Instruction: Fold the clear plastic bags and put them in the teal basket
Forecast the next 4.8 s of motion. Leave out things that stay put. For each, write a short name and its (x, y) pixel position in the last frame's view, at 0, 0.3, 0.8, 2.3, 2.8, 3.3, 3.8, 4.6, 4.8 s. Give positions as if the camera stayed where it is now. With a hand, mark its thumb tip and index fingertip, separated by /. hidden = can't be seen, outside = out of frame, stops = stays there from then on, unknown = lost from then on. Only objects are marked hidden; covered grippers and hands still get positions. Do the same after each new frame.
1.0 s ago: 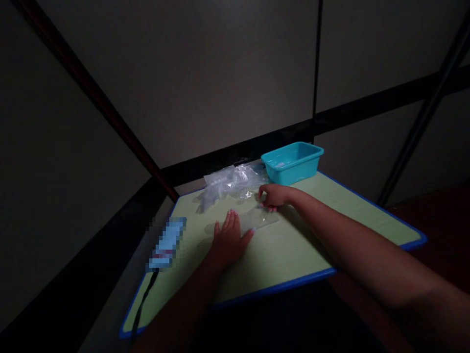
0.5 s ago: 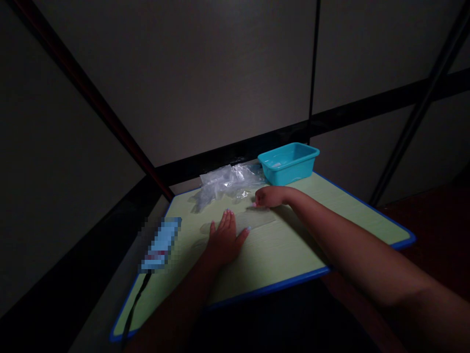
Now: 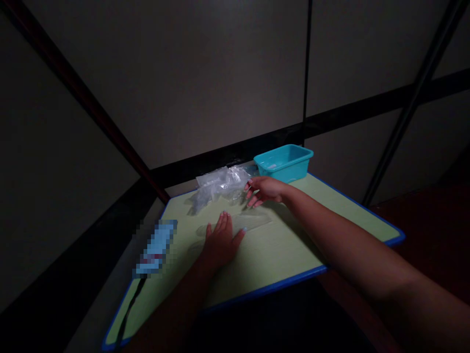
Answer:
clear plastic bag: (235, 223) (234, 223) (235, 223) (230, 219) (229, 219) (228, 206) (226, 215) (226, 219) (223, 221)
right hand: (248, 185)/(246, 190) (261, 196)/(257, 198) (261, 214)/(262, 210) (237, 197)/(237, 188) (228, 201)/(230, 192) (245, 181)/(236, 188) (243, 220)/(229, 205) (236, 225)/(232, 215) (235, 228)/(231, 216)

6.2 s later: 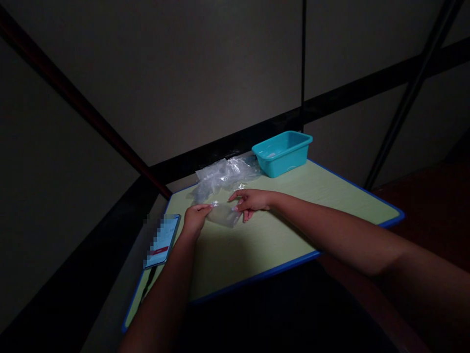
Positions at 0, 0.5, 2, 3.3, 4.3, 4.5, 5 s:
left hand: (215, 205)/(213, 206) (203, 199)/(204, 200) (233, 217)/(231, 204) (240, 219)/(232, 203) (244, 225)/(232, 203) (240, 225)/(231, 203) (240, 226)/(225, 203)
right hand: (231, 211)/(229, 203) (231, 212)/(229, 204) (236, 208)/(231, 202) (236, 205)/(231, 203) (233, 209)/(224, 195) (230, 229)/(223, 212) (243, 244)/(232, 214)

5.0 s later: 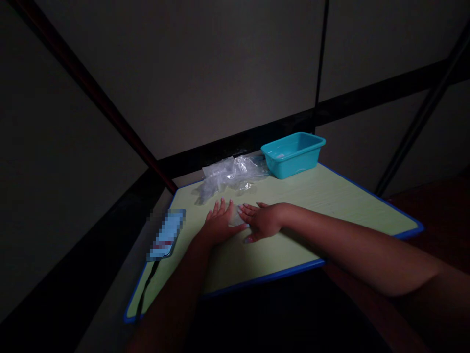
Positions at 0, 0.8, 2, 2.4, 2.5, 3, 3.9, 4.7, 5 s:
clear plastic bag: (235, 219) (234, 214) (239, 216) (238, 215) (238, 213) (235, 200) (243, 206) (233, 212) (232, 213)
left hand: (244, 225)/(231, 201) (224, 211)/(217, 204) (232, 213)/(240, 207) (234, 214)/(240, 207) (235, 216)/(240, 207) (229, 204)/(231, 206) (234, 212)/(231, 198) (222, 208)/(223, 204) (223, 210)/(223, 200)
right hand: (248, 244)/(238, 213) (257, 247)/(236, 229) (262, 238)/(256, 238) (261, 234)/(252, 229) unknown

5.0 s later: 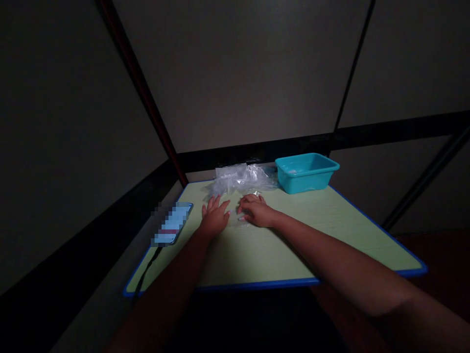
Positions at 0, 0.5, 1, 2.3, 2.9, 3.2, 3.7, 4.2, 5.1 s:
clear plastic bag: (236, 217) (237, 218) (240, 219) (241, 217) (241, 216) (247, 217) (245, 218) (246, 217) (239, 216)
left hand: (228, 212)/(229, 202) (229, 209)/(231, 201) (242, 226)/(236, 218) (235, 213)/(233, 218) (236, 211)/(232, 214) (254, 222)/(252, 203) (254, 221)/(246, 205) (256, 227)/(246, 207) (244, 219)/(235, 202)
right hand: (243, 220)/(238, 213) (246, 216)/(243, 216) (245, 213)/(243, 212) (249, 215)/(252, 216) (250, 217)/(252, 212) (247, 216)/(249, 211) (248, 218)/(250, 213) (248, 204)/(247, 199) (248, 220)/(248, 203)

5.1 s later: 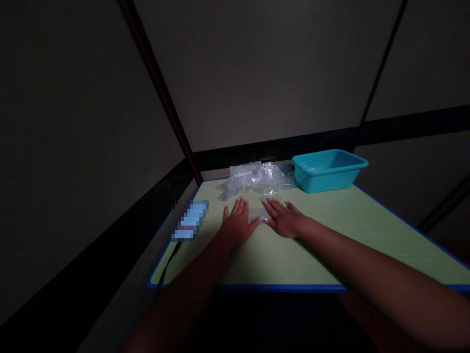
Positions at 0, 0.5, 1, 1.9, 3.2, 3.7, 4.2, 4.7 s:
clear plastic bag: (256, 215) (265, 216) (268, 215) (270, 214) (269, 212) (268, 215) (267, 215) (264, 212)
left hand: (261, 218)/(250, 201) (274, 222)/(265, 204) (276, 225)/(264, 207) unknown
right hand: (264, 219)/(264, 202) (264, 221)/(263, 202) (280, 194)/(282, 201) (277, 205)/(281, 208) (275, 209)/(278, 214) (272, 209)/(275, 215) (265, 205)/(270, 214) (259, 205)/(265, 215)

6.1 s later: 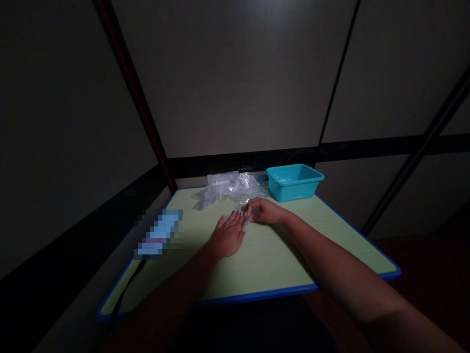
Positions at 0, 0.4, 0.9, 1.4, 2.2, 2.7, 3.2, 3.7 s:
left hand: (244, 229)/(246, 216) (245, 234)/(239, 214) (241, 228)/(239, 215) (244, 227)/(241, 226) (242, 229)/(237, 233) (227, 219)/(227, 211) (231, 226)/(232, 214) (232, 224)/(235, 216)
right hand: (249, 221)/(248, 219) (251, 223)/(249, 223) (253, 223)/(250, 224) (250, 221)/(249, 221) (254, 229)/(253, 226) (255, 229)/(252, 227) (253, 231)/(249, 229) (250, 232)/(244, 229)

